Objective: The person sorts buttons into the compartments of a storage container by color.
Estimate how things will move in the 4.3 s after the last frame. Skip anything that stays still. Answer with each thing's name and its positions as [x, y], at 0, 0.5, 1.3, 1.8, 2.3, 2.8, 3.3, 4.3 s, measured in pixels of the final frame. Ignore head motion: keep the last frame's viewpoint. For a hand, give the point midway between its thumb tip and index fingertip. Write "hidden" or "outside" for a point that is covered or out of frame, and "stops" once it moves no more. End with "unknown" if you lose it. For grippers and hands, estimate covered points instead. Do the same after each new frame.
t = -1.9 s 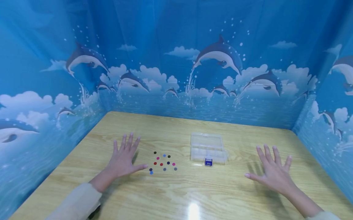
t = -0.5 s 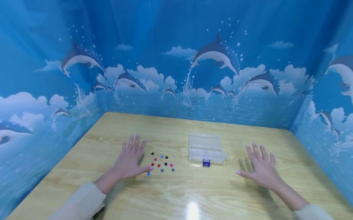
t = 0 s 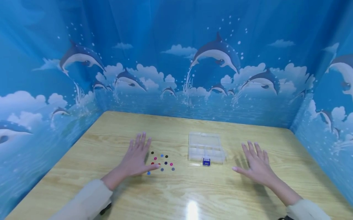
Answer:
left hand: [154, 151] [160, 149] [171, 148] [177, 147] [184, 146] [189, 145] unknown
right hand: [238, 155] [235, 153] [231, 151] [229, 149] [225, 148] [222, 146] [219, 145] unknown

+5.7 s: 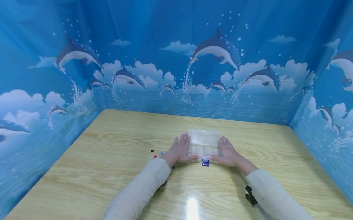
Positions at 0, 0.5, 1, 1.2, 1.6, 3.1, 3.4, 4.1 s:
clear plastic compartment box with blue latch: [204, 145] [204, 146] [204, 147] [203, 147] [203, 148] hidden hidden [199, 153]

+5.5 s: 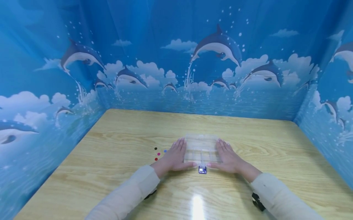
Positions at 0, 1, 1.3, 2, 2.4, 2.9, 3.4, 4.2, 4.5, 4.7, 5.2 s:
left hand: [191, 153] [178, 142] [172, 141] [161, 139] [156, 142] [154, 146] stops

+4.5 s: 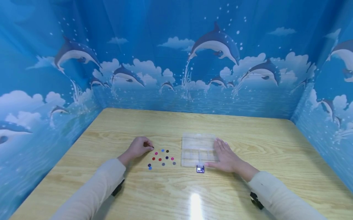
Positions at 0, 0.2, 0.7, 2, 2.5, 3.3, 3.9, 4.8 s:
small black button: [153, 148] [153, 148] [153, 147] [161, 146] [163, 146] [168, 146] [172, 146] [179, 147]
left hand: [152, 148] [151, 148] [151, 147] [159, 146] [161, 146] [166, 145] [171, 146] [177, 147]

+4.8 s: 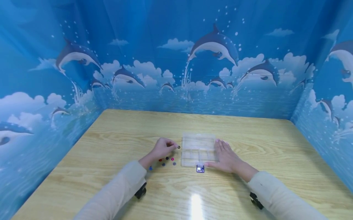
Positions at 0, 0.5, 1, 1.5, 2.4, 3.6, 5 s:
small black button: [179, 147] [183, 148] [185, 149] [187, 152] stops
left hand: [177, 147] [181, 148] [184, 149] [185, 149] [176, 146] [169, 149] [168, 151]

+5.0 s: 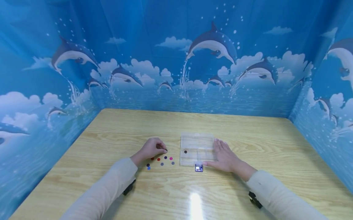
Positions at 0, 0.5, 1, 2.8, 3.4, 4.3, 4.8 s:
small black button: [166, 150] [167, 150] [169, 149] [178, 148] [182, 149] [184, 155] [184, 155]
left hand: [166, 151] [166, 150] [167, 149] [176, 148] [180, 149] [182, 151] [180, 148]

